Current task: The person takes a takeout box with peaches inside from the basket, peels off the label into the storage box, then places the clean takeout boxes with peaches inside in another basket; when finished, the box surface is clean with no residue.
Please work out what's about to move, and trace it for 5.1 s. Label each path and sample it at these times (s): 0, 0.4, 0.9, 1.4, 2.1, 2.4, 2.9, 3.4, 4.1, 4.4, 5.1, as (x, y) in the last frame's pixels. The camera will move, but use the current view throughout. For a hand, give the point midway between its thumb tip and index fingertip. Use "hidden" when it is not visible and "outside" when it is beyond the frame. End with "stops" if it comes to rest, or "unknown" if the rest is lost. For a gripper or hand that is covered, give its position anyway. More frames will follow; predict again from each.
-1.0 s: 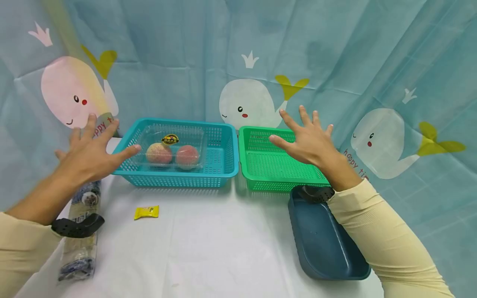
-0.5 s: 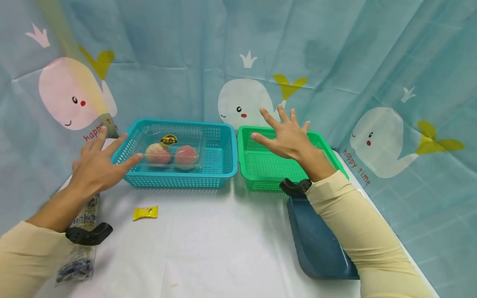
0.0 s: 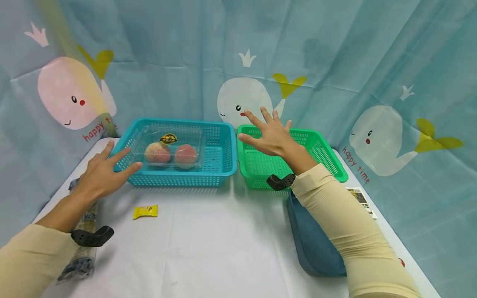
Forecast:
clear plastic takeout box with two peaches: (169, 147) (169, 147) (169, 147) (169, 147) (169, 147) (169, 147) (169, 146) (170, 142) (183, 145) (190, 157) (210, 195)
round black and gold label sticker: (168, 138) (168, 138) (168, 138) (168, 138) (168, 138) (168, 138) (168, 137) (171, 133) (185, 133) (192, 146) (214, 183)
right hand: (238, 122) (226, 124) (213, 126) (200, 133) (189, 140) (186, 143) (184, 141) (190, 137) (213, 141) (225, 155) (249, 195)

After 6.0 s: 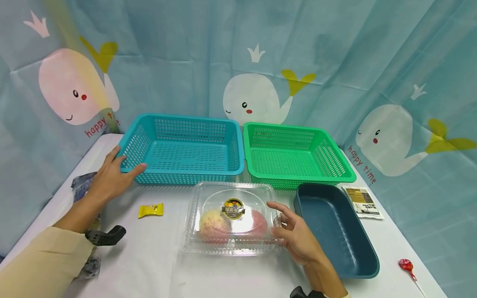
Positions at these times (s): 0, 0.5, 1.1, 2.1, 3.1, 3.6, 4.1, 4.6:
right hand: (264, 219) (266, 219) (267, 216) (267, 217) (273, 214) (275, 198) (254, 184) (234, 196)

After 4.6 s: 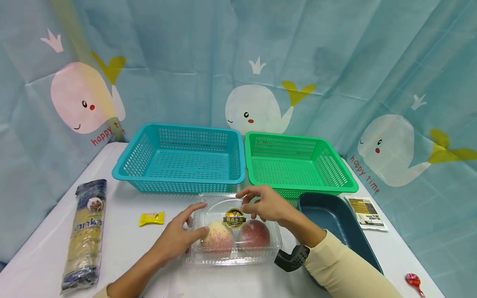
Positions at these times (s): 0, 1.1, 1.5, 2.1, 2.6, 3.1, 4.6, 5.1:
round black and gold label sticker: (234, 219) (234, 218) (244, 204) (275, 204) (306, 208) (320, 218) (315, 233) (315, 233)
right hand: (234, 205) (233, 213) (242, 199) (274, 198) (304, 201) (317, 213) (314, 216) (327, 190)

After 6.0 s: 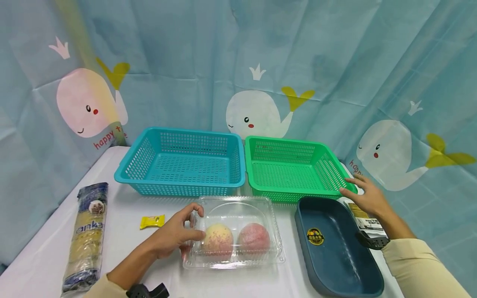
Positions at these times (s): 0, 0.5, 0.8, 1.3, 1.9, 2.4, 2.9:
clear plastic takeout box with two peaches: (234, 232) (236, 231) (243, 228) (268, 183) (300, 161) (302, 161) (299, 167)
left hand: (198, 228) (195, 228) (198, 222) (220, 175) (264, 150) (276, 150) (276, 158)

